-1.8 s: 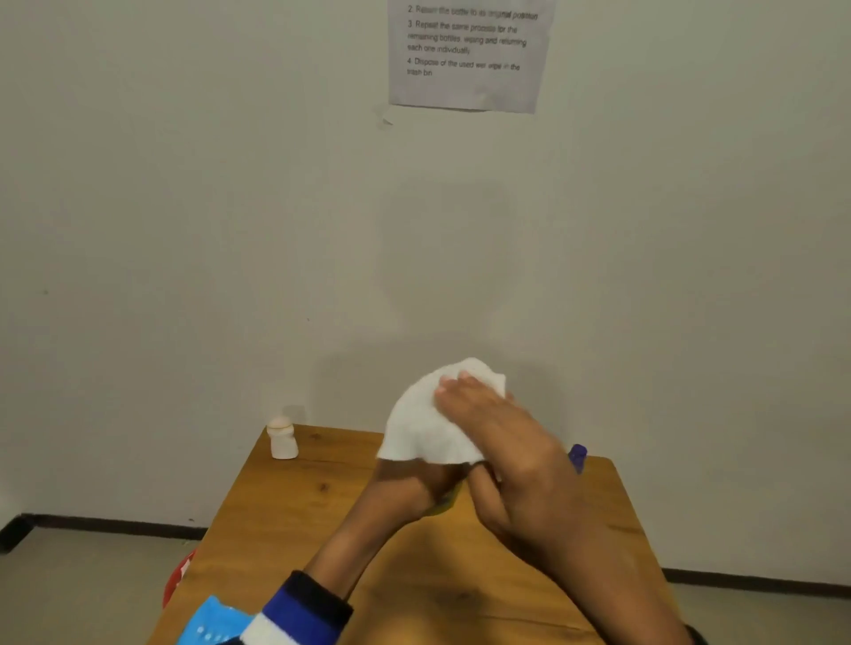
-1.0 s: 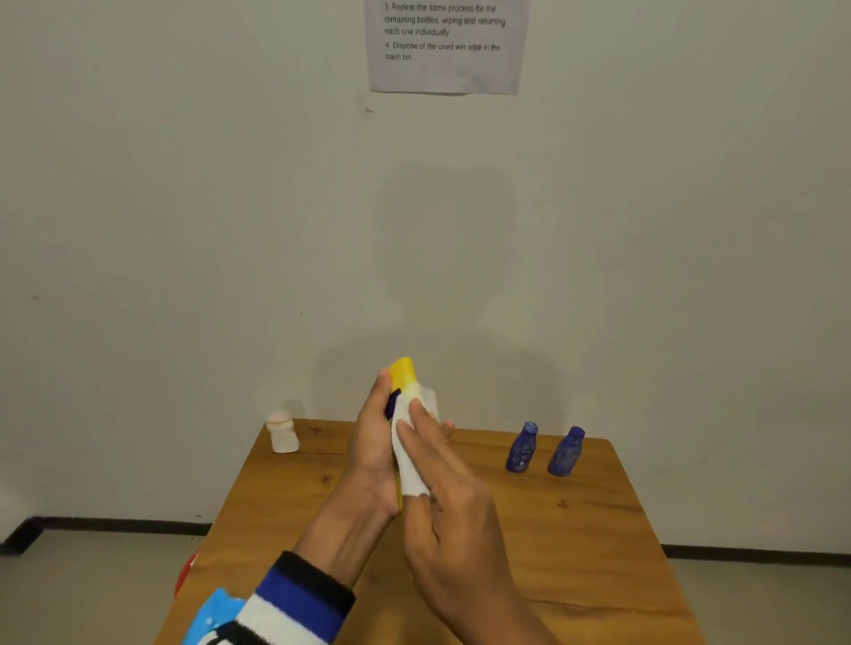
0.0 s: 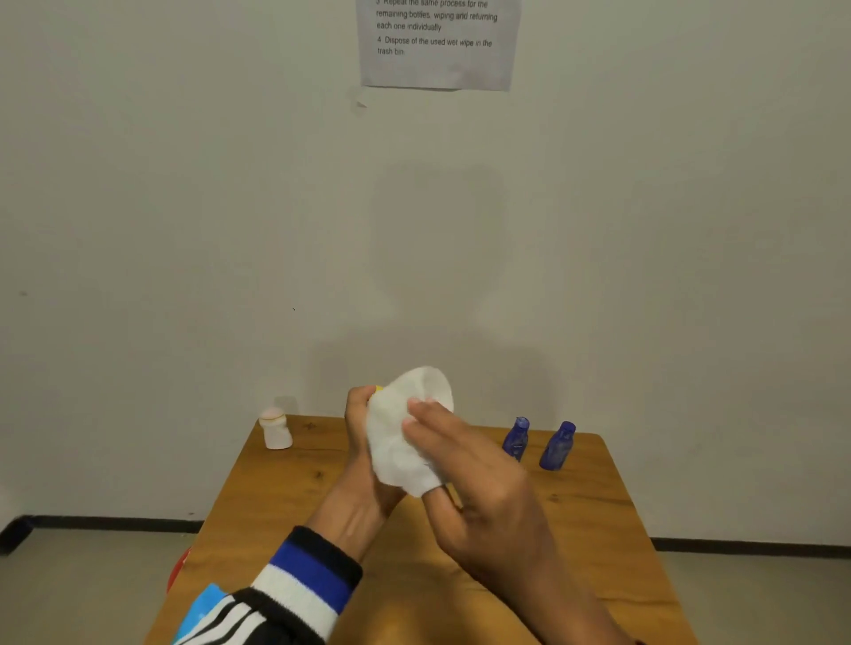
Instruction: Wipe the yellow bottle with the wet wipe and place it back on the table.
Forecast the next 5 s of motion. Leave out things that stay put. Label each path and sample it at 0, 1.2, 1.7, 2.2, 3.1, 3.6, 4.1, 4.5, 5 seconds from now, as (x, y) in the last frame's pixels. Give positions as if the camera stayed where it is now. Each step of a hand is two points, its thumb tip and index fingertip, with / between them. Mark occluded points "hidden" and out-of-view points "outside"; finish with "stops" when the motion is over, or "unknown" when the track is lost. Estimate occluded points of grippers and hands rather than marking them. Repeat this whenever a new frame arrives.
white wet wipe: (403, 432) hidden (403, 462) (392, 507) (483, 550) (443, 508) (385, 505) (378, 509) (361, 487)
yellow lotion bottle: (380, 391) hidden hidden (377, 412) (375, 454) (313, 409) (307, 423) (315, 421) (315, 389)

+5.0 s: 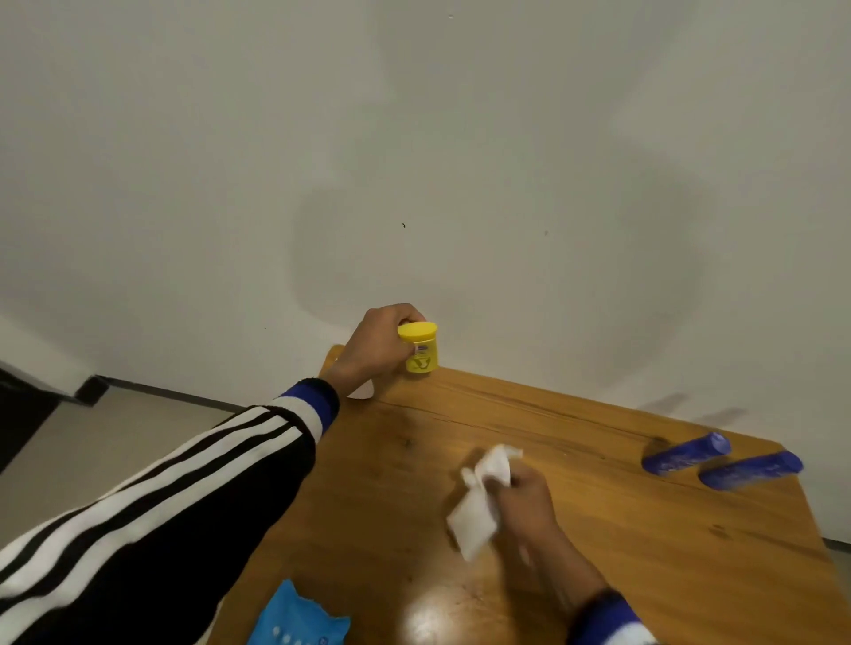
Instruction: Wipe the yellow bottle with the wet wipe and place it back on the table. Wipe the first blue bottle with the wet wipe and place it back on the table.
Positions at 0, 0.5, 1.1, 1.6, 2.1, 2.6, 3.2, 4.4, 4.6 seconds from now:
white wet wipe: (481, 503) (414, 408) (397, 442) (409, 445) (448, 570) (465, 524) (503, 603) outside outside
yellow lotion bottle: (420, 348) (415, 348) (418, 354) (424, 366) (414, 386) stops
left hand: (411, 347)/(422, 326) (404, 344)/(413, 328) (403, 347)/(418, 333) (408, 361)/(425, 349) (400, 381)/(415, 369) (401, 384)/(418, 362) (506, 599)/(493, 574) (781, 560)/(766, 537) (745, 485)/(741, 468)
right hand: (487, 484)/(480, 473) (380, 444)/(403, 403) (371, 499)/(382, 446) (387, 493)/(393, 440) (468, 575)/(457, 566) (485, 538)/(473, 525) (514, 577)/(507, 606) outside outside

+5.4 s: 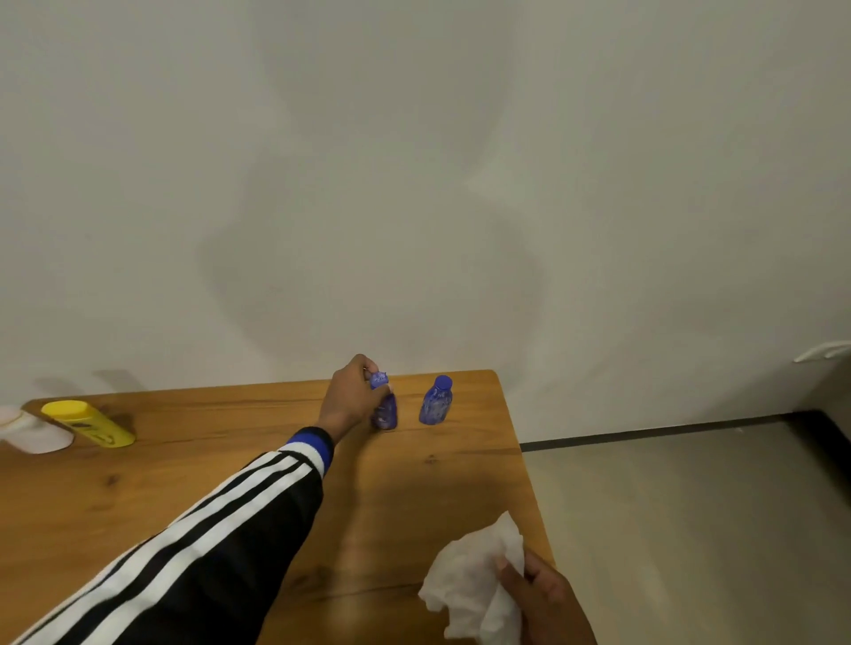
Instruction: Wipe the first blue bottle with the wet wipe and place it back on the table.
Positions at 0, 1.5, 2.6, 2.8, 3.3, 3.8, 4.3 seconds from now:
white wet wipe: (476, 582) outside outside outside outside outside outside
blue Nivea lotion bottle: (383, 403) outside outside outside outside (73, 613) (142, 588)
left hand: (389, 388)/(376, 375) outside/(21, 605) outside outside outside outside/(28, 531) (16, 528)/(165, 521)
right hand: (494, 565)/(485, 554) outside outside outside outside outside outside

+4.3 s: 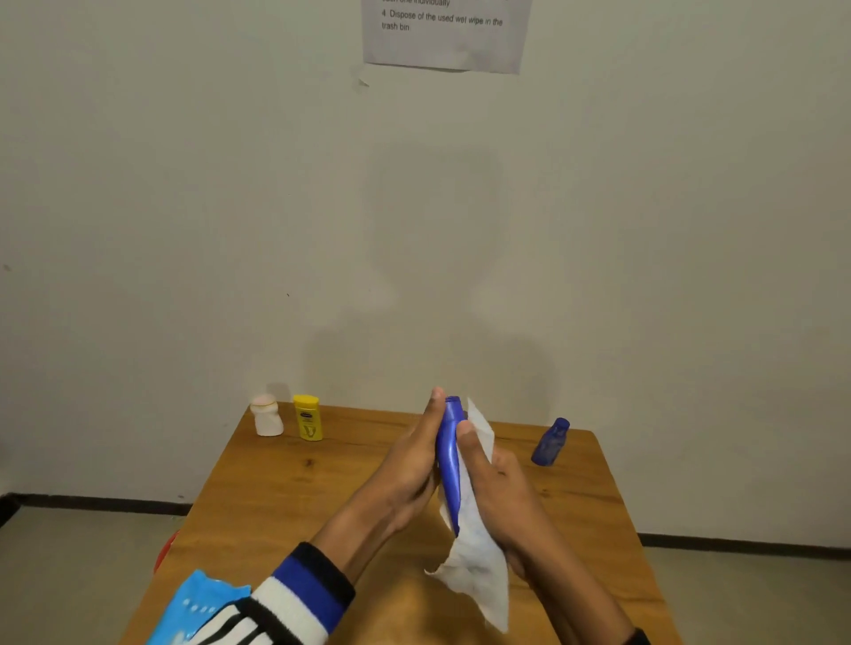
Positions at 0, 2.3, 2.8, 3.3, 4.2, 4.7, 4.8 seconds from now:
white wet wipe: (476, 525) (475, 480) (511, 509) (499, 508) (524, 471) (575, 451) (577, 440)
blue Nivea lotion bottle: (451, 463) hidden hidden (505, 466) (527, 479) (525, 481) (531, 476)
right hand: (457, 421)/(439, 463) (450, 502)/(479, 434) (480, 516)/(534, 455) (501, 539)/(507, 479) (534, 470)/(541, 428) (580, 446)/(577, 430) (586, 445)/(583, 430)

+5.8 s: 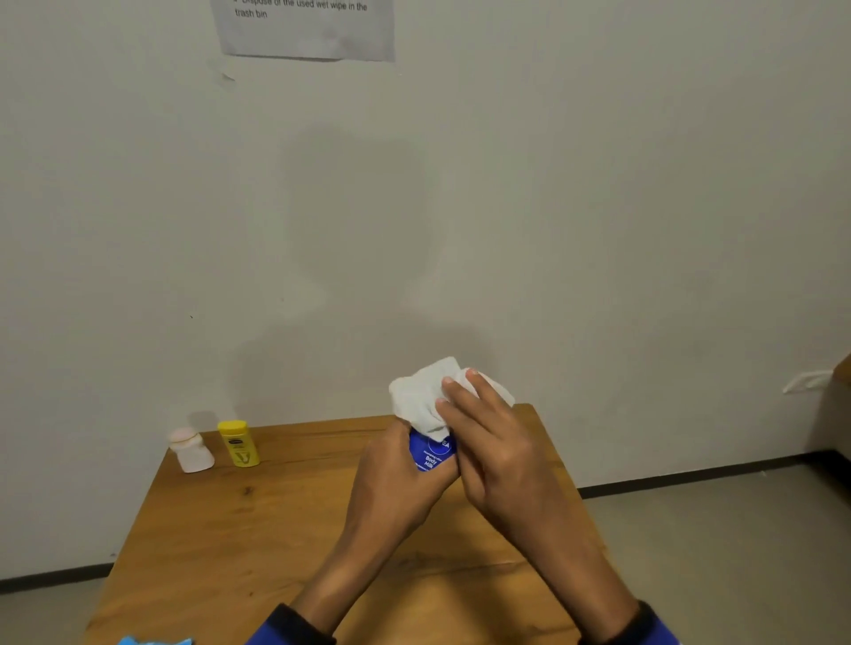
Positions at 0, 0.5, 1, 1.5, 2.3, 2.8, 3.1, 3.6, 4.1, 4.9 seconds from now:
white wet wipe: (436, 396) (462, 367) (447, 421) (442, 429) (475, 425) (546, 378) (437, 412) (420, 399) (449, 414) (379, 443)
blue Nivea lotion bottle: (431, 452) (443, 459) (447, 477) (441, 494) (449, 473) (425, 472) (418, 476) (408, 467) (383, 477) (385, 502)
left hand: (472, 453)/(448, 425) (488, 479)/(448, 440) (474, 485)/(455, 432) (487, 513)/(466, 474) (491, 496)/(458, 441) (463, 501)/(430, 462) (461, 502)/(427, 460) (452, 487)/(416, 450) (405, 443)/(402, 419) (371, 419)/(412, 434)
right hand: (456, 437)/(443, 406) (500, 392)/(485, 379) (457, 406)/(464, 427) (450, 406)/(458, 429) (483, 380)/(488, 412) (566, 351)/(557, 365) (443, 439)/(446, 430) (442, 423)/(431, 403) (456, 414)/(451, 403) (394, 469)/(374, 453)

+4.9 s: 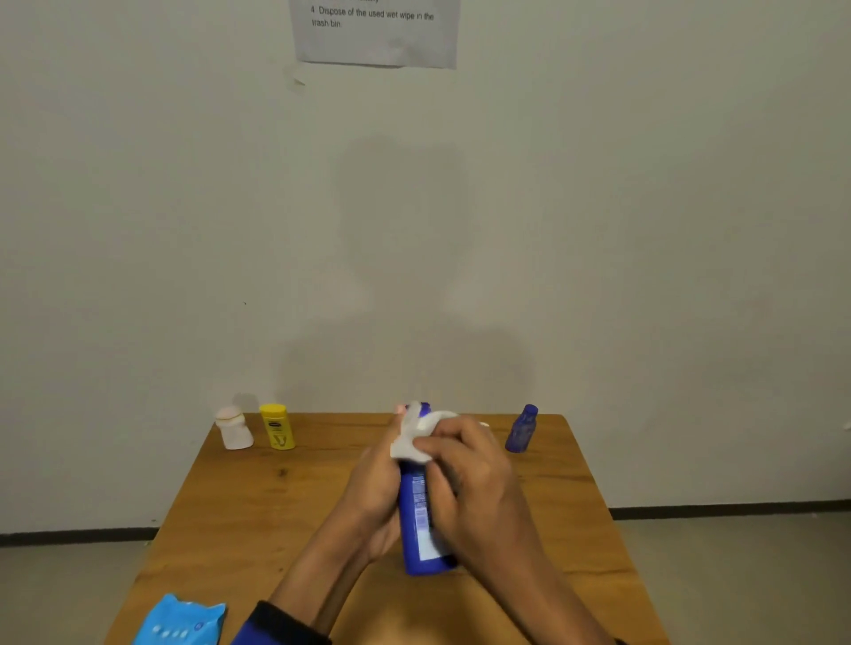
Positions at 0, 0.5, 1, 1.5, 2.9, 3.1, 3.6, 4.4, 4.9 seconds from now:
white wet wipe: (420, 434) (411, 421) (466, 429) (426, 537) (409, 429) (419, 451) (447, 472) (380, 390) (390, 404)
blue Nivea lotion bottle: (422, 492) (410, 459) (399, 456) (373, 458) (383, 429) (398, 443) (385, 438) (377, 468) (363, 471)
left hand: (412, 411)/(450, 430) (383, 385)/(442, 401) (370, 380)/(407, 406) (335, 383)/(382, 404) (355, 359)/(403, 362) (370, 363)/(424, 361) (349, 367)/(389, 372) (362, 383)/(408, 394) (348, 387)/(396, 394)
right hand: (433, 461)/(415, 443) (426, 451)/(400, 434) (489, 434)/(484, 397) (423, 531)/(415, 503) (412, 482)/(400, 424) (440, 471)/(420, 426) (468, 462)/(433, 460) (391, 416)/(379, 385) (398, 431)/(381, 404)

